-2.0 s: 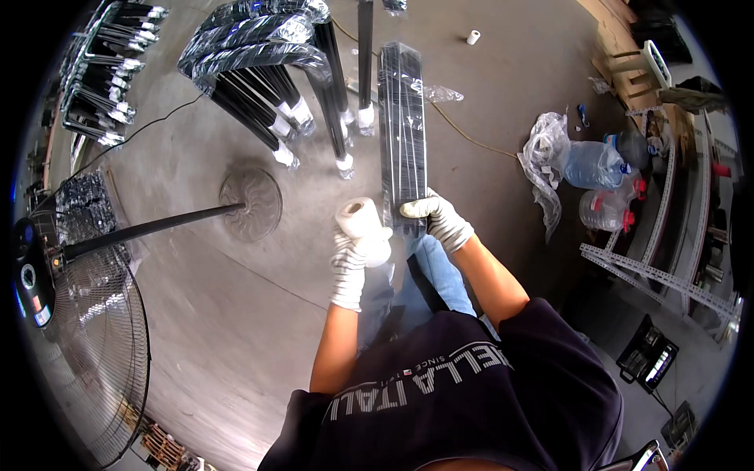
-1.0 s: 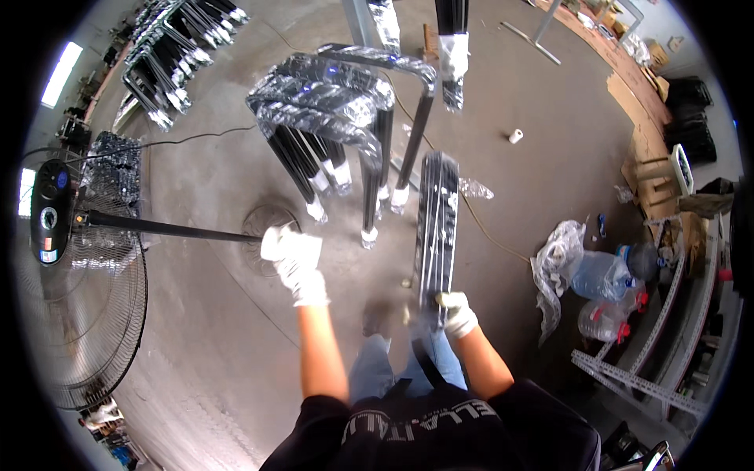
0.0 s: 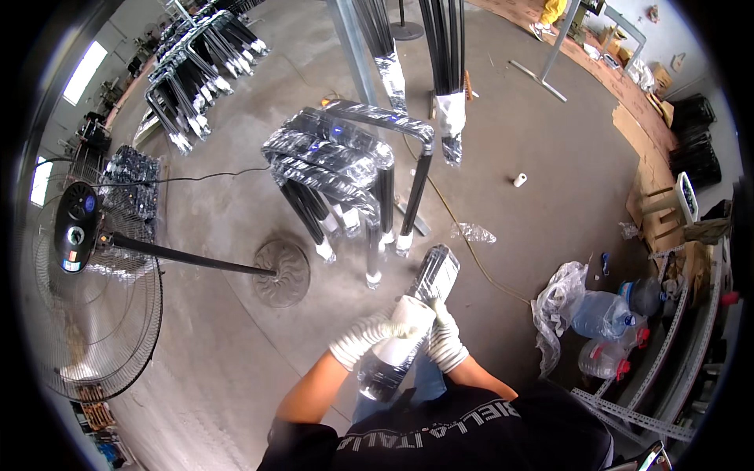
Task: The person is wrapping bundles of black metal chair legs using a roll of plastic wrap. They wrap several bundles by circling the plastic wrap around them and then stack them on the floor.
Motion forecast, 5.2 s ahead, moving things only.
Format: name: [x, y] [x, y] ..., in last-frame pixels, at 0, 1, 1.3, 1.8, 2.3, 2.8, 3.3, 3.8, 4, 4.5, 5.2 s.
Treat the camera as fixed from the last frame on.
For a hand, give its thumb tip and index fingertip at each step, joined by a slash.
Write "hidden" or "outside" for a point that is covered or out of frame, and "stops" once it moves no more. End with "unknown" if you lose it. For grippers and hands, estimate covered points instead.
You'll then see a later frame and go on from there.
roll of plastic wrap: [403, 330] [238, 364] [245, 367] [267, 327] hidden hidden hidden hidden hidden hidden [540, 184]
bundle of black chair legs: [418, 306] [321, 234] [324, 224] [320, 215] stops
left hand: [410, 330]/[417, 312] [227, 367]/[248, 350] [239, 367]/[252, 347] [249, 324]/[265, 313] [310, 313]/[329, 298] [413, 325]/[424, 314] [548, 291]/[538, 280] [613, 260]/[611, 251] [599, 267]/[600, 262] [615, 262]/[613, 258] [531, 168]/[544, 183]
right hand: [440, 303]/[417, 296] [346, 231]/[335, 227] [346, 219]/[336, 217] [302, 264]/[293, 260] [432, 434]/[469, 358] outside outside/[656, 451] unknown

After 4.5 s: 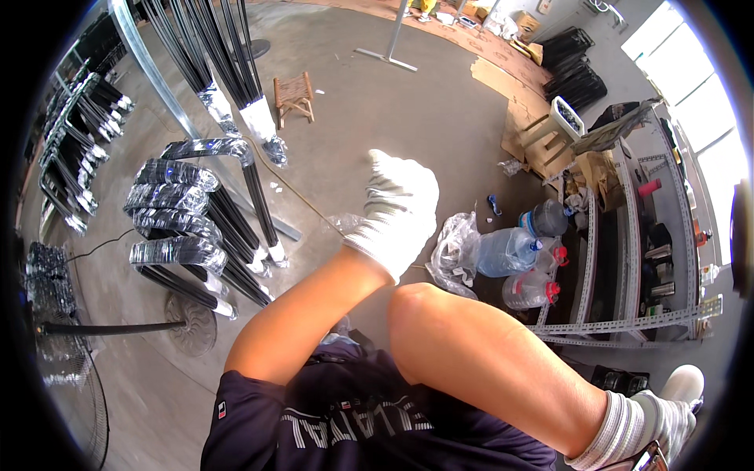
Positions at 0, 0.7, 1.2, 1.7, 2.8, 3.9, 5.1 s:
roll of plastic wrap: [680, 387] [319, 152] [322, 87] [255, 29] outside outside outside
bundle of black chair legs: [230, 59] [230, 59] [230, 59] [230, 59] outside outside outside
left hand: [420, 193]/[417, 190] [298, 141]/[332, 150] [298, 69]/[337, 79] [253, 12]/[244, 14] outside outside outside
right hand: [606, 360]/[629, 314] [312, 186]/[326, 178] [453, 80]/[460, 62] outside outside outside outside

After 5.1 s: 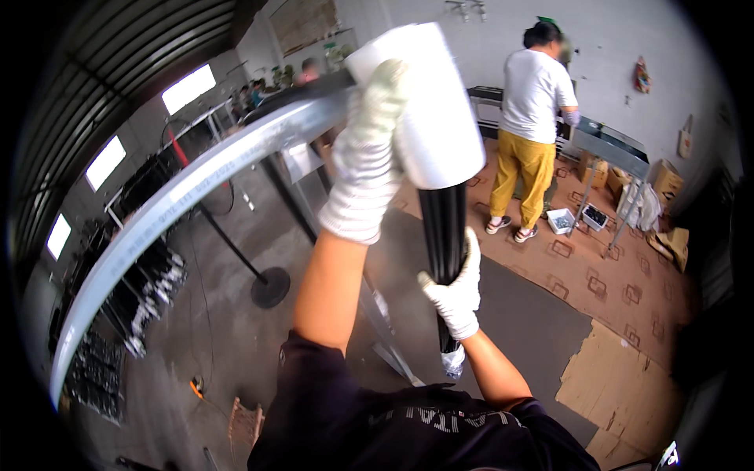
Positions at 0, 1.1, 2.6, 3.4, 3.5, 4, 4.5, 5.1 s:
roll of plastic wrap: [424, 106] [499, 282] hidden hidden hidden hidden hidden hidden
bundle of black chair legs: [443, 224] [499, 222] hidden hidden hidden hidden hidden hidden
left hand: [399, 81]/[402, 62] [484, 278]/[489, 262] unknown
right hand: [424, 277]/[468, 232] [520, 200]/[477, 220] unknown

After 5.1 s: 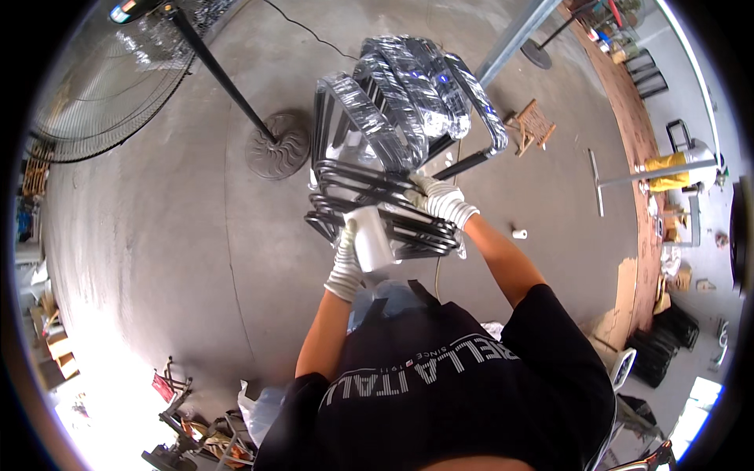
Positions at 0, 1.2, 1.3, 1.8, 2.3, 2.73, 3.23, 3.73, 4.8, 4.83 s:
roll of plastic wrap: [369, 239] [472, 272] [474, 278] [442, 251] [458, 291] [477, 272] [471, 260] [475, 262] [469, 257] [469, 255]
bundle of black chair legs: [379, 210] [404, 208] [400, 207] [412, 209] [401, 257] [415, 262] [426, 270] stops
left hand: [345, 221]/[373, 218] [396, 263]/[423, 225] [395, 246]/[421, 187] [384, 231]/[412, 181] [389, 274]/[394, 231] [450, 256]/[455, 242] [450, 242]/[453, 243] [468, 254]/[479, 241] [446, 246]/[446, 245] [443, 248]/[445, 245]
right hand: [408, 201]/[411, 178] [485, 282]/[459, 260] [487, 287]/[463, 267] [455, 257]/[439, 244] [469, 295]/[448, 279] [480, 277]/[478, 262] [475, 264]/[473, 251] [467, 269]/[478, 250] [465, 257]/[478, 249] [464, 255]/[478, 248]

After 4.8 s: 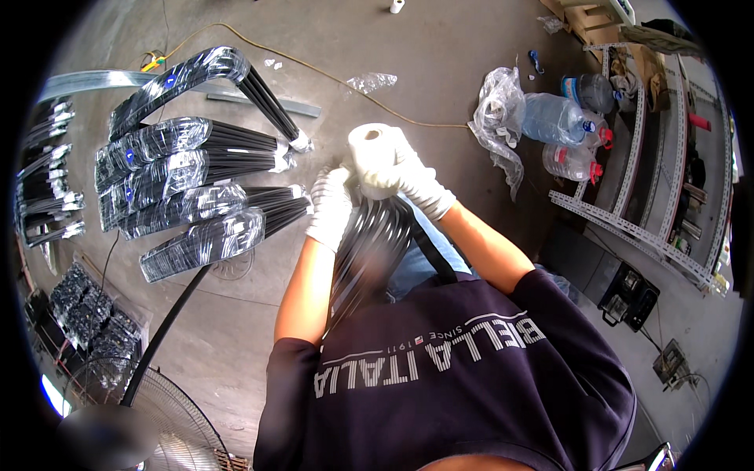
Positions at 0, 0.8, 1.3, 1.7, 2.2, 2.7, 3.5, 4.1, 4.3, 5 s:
roll of plastic wrap: [373, 160] [387, 160] [375, 146] [401, 142] [397, 262] [399, 256] [375, 252] hidden hidden hidden
bundle of black chair legs: [369, 250] [369, 250] [369, 250] [369, 250] [349, 252] [345, 249] [345, 230] [341, 239] [344, 241] [359, 250]
left hand: [355, 169]/[354, 161] [360, 166]/[354, 155] [355, 161]/[358, 158] [335, 166]/[336, 160] [326, 229]/[328, 231] [324, 225]/[328, 224] [321, 198]/[332, 204] [343, 203]/[352, 210] [354, 206]/[363, 213] [351, 233]/[363, 241]
right hand: [370, 176]/[371, 134] [396, 166]/[374, 142] [386, 150]/[376, 126] [409, 145]/[392, 132] [398, 273]/[381, 248] [389, 263]/[389, 231] [386, 228]/[364, 226] [361, 238]/[355, 226] [405, 245]/[396, 210] [387, 238]/[353, 211]

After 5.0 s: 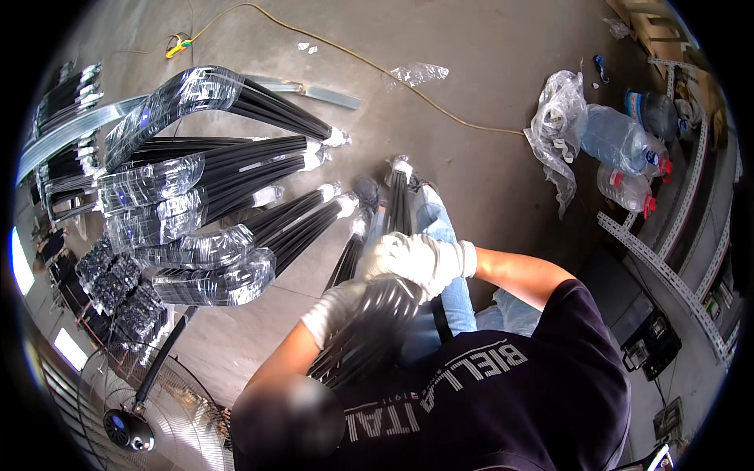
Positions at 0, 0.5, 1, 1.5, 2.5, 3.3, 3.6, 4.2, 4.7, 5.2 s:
roll of plastic wrap: hidden [341, 229] [421, 242] [408, 280] [278, 203] [269, 202] [287, 210] [307, 213] [380, 261] [351, 277]
bundle of black chair legs: [371, 318] [356, 319] [348, 312] [360, 255] [287, 251] [293, 261] [346, 281] [330, 279] [315, 264] [327, 251]
left hand: [372, 275]/[386, 281] [322, 237]/[345, 227] [424, 258]/[405, 232] [352, 286]/[318, 220] [263, 240]/[251, 208] [286, 218]/[265, 195] [314, 231]/[267, 195] [321, 245]/[283, 194] [384, 286]/[367, 246] [323, 251]/[302, 211]
right hand: [407, 304]/[369, 275] [390, 299]/[370, 277] [460, 220]/[419, 215] [434, 250]/[421, 245] [286, 205]/[276, 193] [300, 238]/[295, 222] [377, 266]/[388, 234] [344, 260]/[323, 229] [414, 253]/[395, 231] [349, 258]/[350, 245]

